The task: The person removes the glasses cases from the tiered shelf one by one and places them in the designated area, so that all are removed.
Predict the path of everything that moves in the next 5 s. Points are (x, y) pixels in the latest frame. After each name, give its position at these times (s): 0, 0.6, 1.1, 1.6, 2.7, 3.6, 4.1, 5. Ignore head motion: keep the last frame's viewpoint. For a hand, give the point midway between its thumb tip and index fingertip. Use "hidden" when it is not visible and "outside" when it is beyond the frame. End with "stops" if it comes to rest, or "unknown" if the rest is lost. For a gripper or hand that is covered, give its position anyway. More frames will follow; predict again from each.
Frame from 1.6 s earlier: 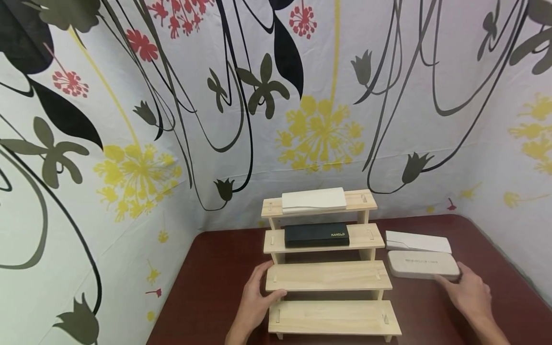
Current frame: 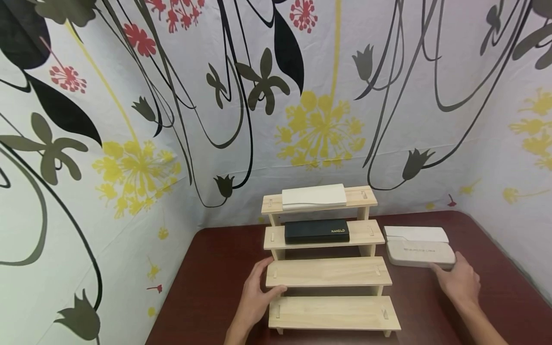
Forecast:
left hand: (286, 271) (286, 271) (286, 271) (286, 271) (286, 271) (285, 270) (281, 265) (274, 248)
right hand: (450, 259) (449, 260) (453, 259) (453, 258) (456, 257) (457, 244) (437, 235) (391, 234)

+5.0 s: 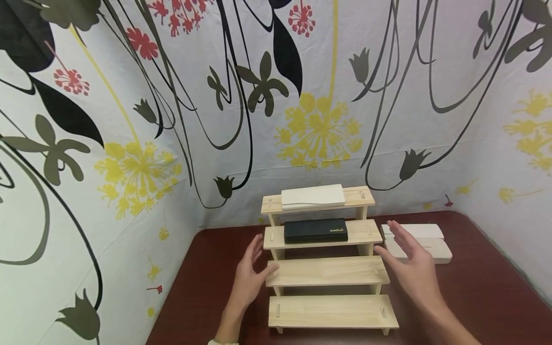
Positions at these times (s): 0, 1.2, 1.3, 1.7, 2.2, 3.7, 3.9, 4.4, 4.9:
left hand: (273, 248) (279, 237) stops
right hand: (388, 232) (358, 232) (357, 231) (353, 229) (349, 228) (343, 230) (343, 233) (342, 237) (342, 239)

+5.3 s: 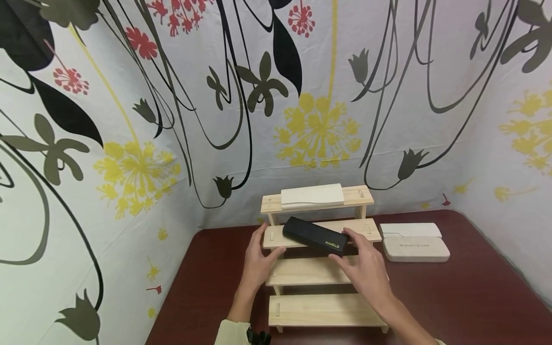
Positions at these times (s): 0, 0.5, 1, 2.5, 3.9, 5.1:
black glasses case: (315, 236) (316, 237) (316, 238) (352, 256) (400, 266) (418, 269)
right hand: (343, 243) (342, 246) (343, 249) (386, 262) (437, 273) (452, 274)

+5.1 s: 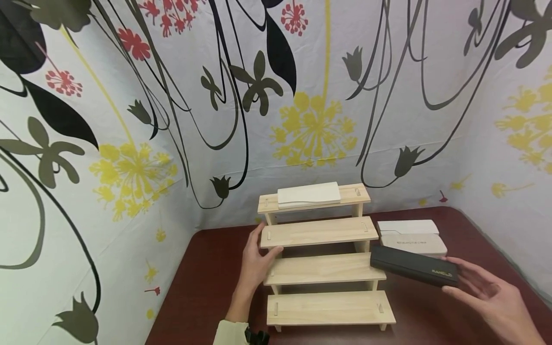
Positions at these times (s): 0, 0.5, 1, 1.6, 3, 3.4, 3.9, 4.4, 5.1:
black glasses case: (414, 266) (419, 261) (423, 262) (422, 267) (423, 273) (425, 272) (423, 271) (422, 270) (420, 268)

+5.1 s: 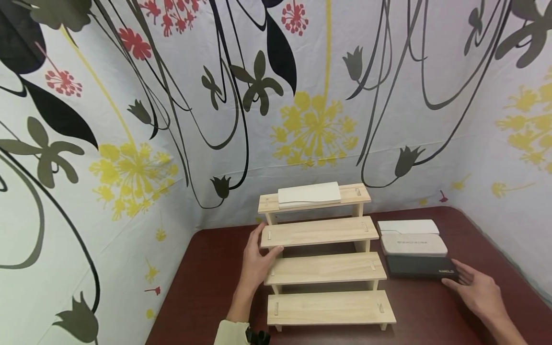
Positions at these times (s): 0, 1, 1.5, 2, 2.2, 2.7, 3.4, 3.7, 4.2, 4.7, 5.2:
right hand: (454, 268) (457, 267) (456, 268) (456, 265) (456, 265) (459, 261) (440, 236) (418, 223) (375, 211) (353, 201) (343, 191)

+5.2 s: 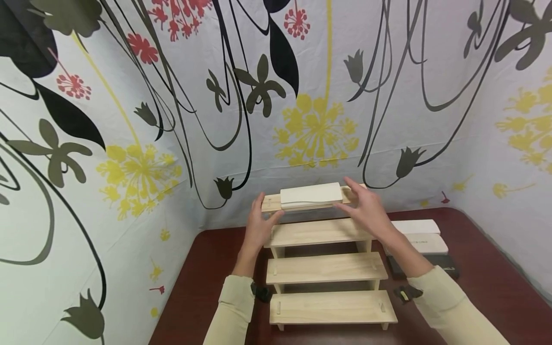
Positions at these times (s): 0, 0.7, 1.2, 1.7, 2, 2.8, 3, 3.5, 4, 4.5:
white flap glasses case: (311, 195) (312, 195) (311, 197) (311, 198) (311, 198) (312, 200) (311, 202) (311, 202) (312, 205) (317, 208)
right hand: (345, 191) (339, 191) (338, 192) (338, 195) (337, 196) (339, 202) (339, 206) (340, 206) (340, 210) (347, 213)

